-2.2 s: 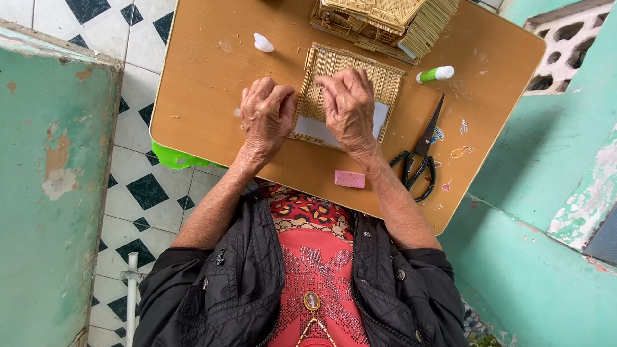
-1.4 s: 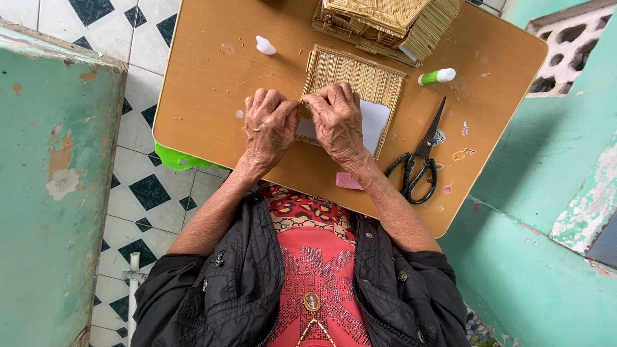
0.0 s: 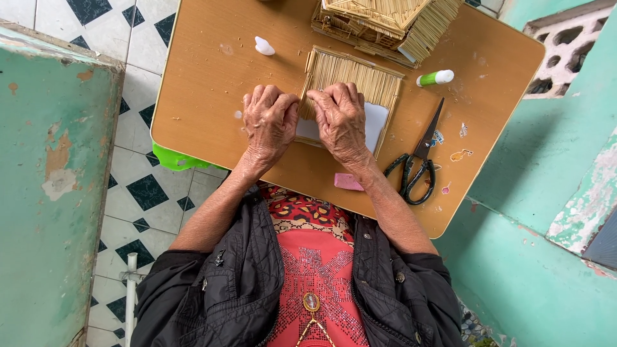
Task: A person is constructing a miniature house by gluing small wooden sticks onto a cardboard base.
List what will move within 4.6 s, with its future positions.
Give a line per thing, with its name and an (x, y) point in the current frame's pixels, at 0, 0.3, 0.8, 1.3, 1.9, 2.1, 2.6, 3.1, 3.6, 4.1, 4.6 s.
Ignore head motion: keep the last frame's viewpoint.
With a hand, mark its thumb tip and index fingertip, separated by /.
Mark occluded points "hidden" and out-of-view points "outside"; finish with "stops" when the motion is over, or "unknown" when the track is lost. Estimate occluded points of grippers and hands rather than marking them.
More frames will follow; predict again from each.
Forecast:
small white glue bottle: (265, 47) (265, 47) (265, 47) (265, 47) (265, 47) (265, 47) (265, 47) (267, 50) (321, 123) stops
translucent white glue bottle cap: (257, 40) (257, 40) (257, 40) (257, 40) (257, 40) (257, 40) (257, 40) (261, 48) (319, 120) (324, 103) (313, 106)
left hand: (295, 102)/(295, 103) (296, 102)/(296, 102) (274, 98)/(275, 97) (361, 345)/(412, 333) (253, 218)/(272, 241) (215, 75)/(224, 69) (264, 59)/(260, 33) (272, 56)/(266, 43) (331, 127)/(327, 117) (333, 133)/(321, 111) (320, 120)/(324, 93)
right hand: (316, 100)/(309, 96) (316, 101)/(309, 99) (343, 111)/(336, 107) (374, 125)/(373, 116) (372, 124)/(369, 116) (375, 121)/(371, 112) (369, 125)/(367, 117) (367, 126)/(365, 118) (326, 130)/(334, 108) (319, 128)/(327, 119) (320, 131)/(324, 124)

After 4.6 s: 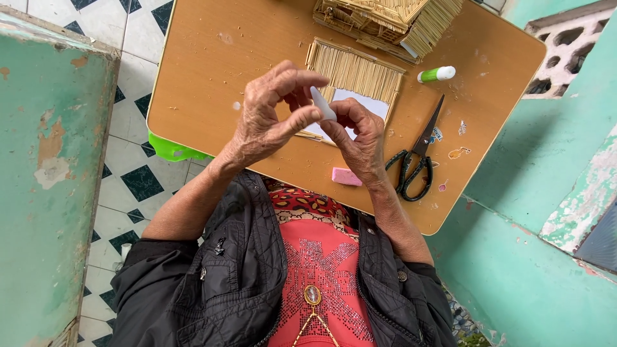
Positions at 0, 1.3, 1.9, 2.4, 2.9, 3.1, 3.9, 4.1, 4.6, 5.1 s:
small white glue bottle: (327, 112) (331, 115) (325, 117) (334, 118) (338, 112) (351, 105) (338, 93) (330, 93) (325, 95) (324, 96)
translucent white glue bottle cap: (316, 95) (315, 104) (311, 103) (316, 101) (303, 100) (275, 56) (259, 68) stops
left hand: (323, 110)/(327, 82) (309, 98)/(317, 93) (319, 107)/(324, 96) (322, 109)/(332, 102) (313, 105)/(316, 89) (283, 52)/(278, 48) (256, 66)/(261, 61) (259, 68)/(259, 59) (269, 90)/(269, 84) (287, 108)/(287, 106)
right hand: (322, 122)/(326, 115) (335, 120)/(338, 114) (329, 123)/(322, 113) (336, 125)/(333, 114) (338, 123)/(342, 112) (352, 112)/(352, 105) (345, 98)/(349, 89) (336, 97)/(341, 87) (332, 97)/(334, 91) (331, 98)/(330, 90)

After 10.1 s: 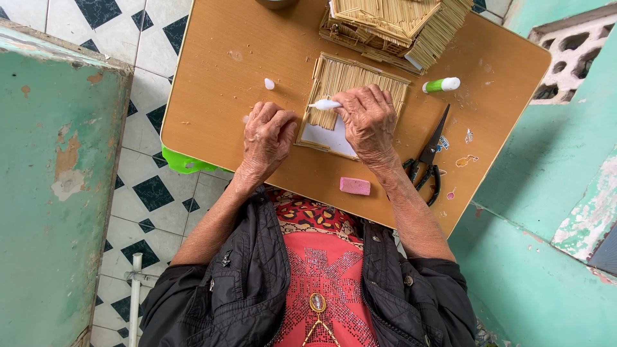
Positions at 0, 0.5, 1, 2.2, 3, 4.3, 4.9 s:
small white glue bottle: (327, 104) (327, 103) (330, 101) (290, 57) (279, 50) (279, 92) (292, 71)
left hand: (295, 121)/(294, 119) (293, 121)/(294, 119) (296, 119)/(296, 117) (293, 57)/(285, 56) (277, 57)/(274, 47) (262, 50)/(272, 44) (271, 97)/(271, 69)
right hand: (331, 105)/(335, 100) (331, 104)/(335, 98) (336, 102)/(339, 96) (320, 81)/(323, 70) (323, 81)/(319, 82) (283, 70)/(288, 66) (291, 74)/(288, 65)

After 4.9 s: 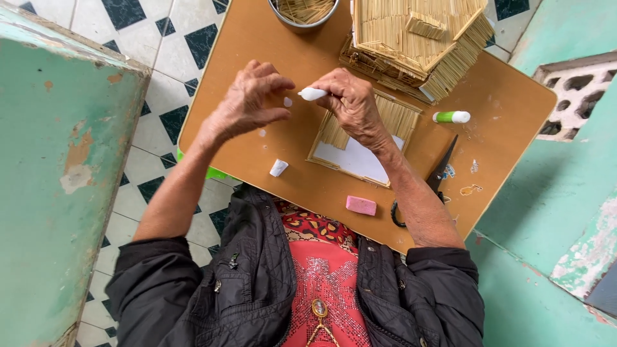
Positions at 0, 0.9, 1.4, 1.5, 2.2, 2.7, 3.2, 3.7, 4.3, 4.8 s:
small white glue bottle: (313, 93) (325, 95) (322, 96) (321, 96) (312, 101) (311, 82) (296, 71) (297, 73) (307, 45) (309, 55)
translucent white glue bottle cap: (287, 101) (294, 74) (305, 84) (304, 85) (297, 87) (304, 70) (292, 61) (295, 61) (300, 27) (305, 32)
left hand: (289, 114)/(292, 89) (295, 72)/(300, 68) (314, 83)/(312, 79) (314, 84)/(311, 79) (312, 87)/(304, 87) (317, 82)/(307, 75) (299, 72)/(290, 69) (300, 75)/(287, 76) (309, 52)/(300, 50) (308, 58)/(300, 55)
right hand: (312, 97)/(310, 88) (328, 102)/(331, 93) (323, 103)/(324, 93) (320, 102)/(321, 92) (311, 108)/(309, 102) (306, 92)/(306, 78) (333, 96)/(331, 94) (336, 98)/(335, 96) (336, 102)/(334, 101) (336, 105)/(332, 105)

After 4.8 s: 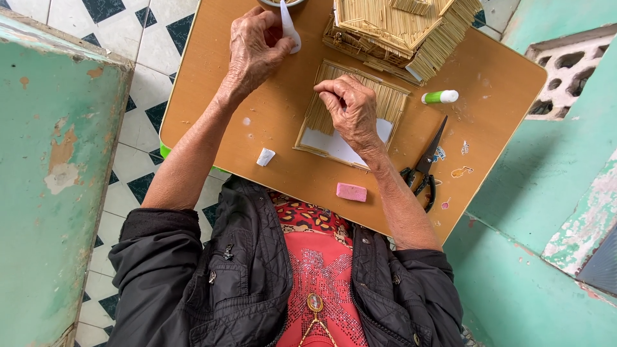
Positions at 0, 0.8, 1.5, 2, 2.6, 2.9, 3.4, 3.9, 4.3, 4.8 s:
small white glue bottle: (291, 39) (302, 56) stops
translucent white glue bottle cap: (285, 13) (293, 30) stops
left hand: (290, 42)/(282, 39) (277, 54)/(280, 39) (295, 123)/(297, 116) (302, 130)/(300, 124) (302, 135)/(301, 121) (303, 135)/(302, 122) (305, 133)/(303, 121) (301, 131)/(301, 123) (323, 141)/(317, 141) (351, 315)/(391, 302)
right hand: (321, 90)/(317, 89) (323, 91)/(323, 88) (318, 96)/(315, 100) (320, 94)/(318, 105) (319, 95)/(318, 102) (318, 97)/(318, 101) (317, 96)/(316, 100) (324, 92)/(319, 96) (358, 103)/(347, 118) (386, 120)/(375, 119)

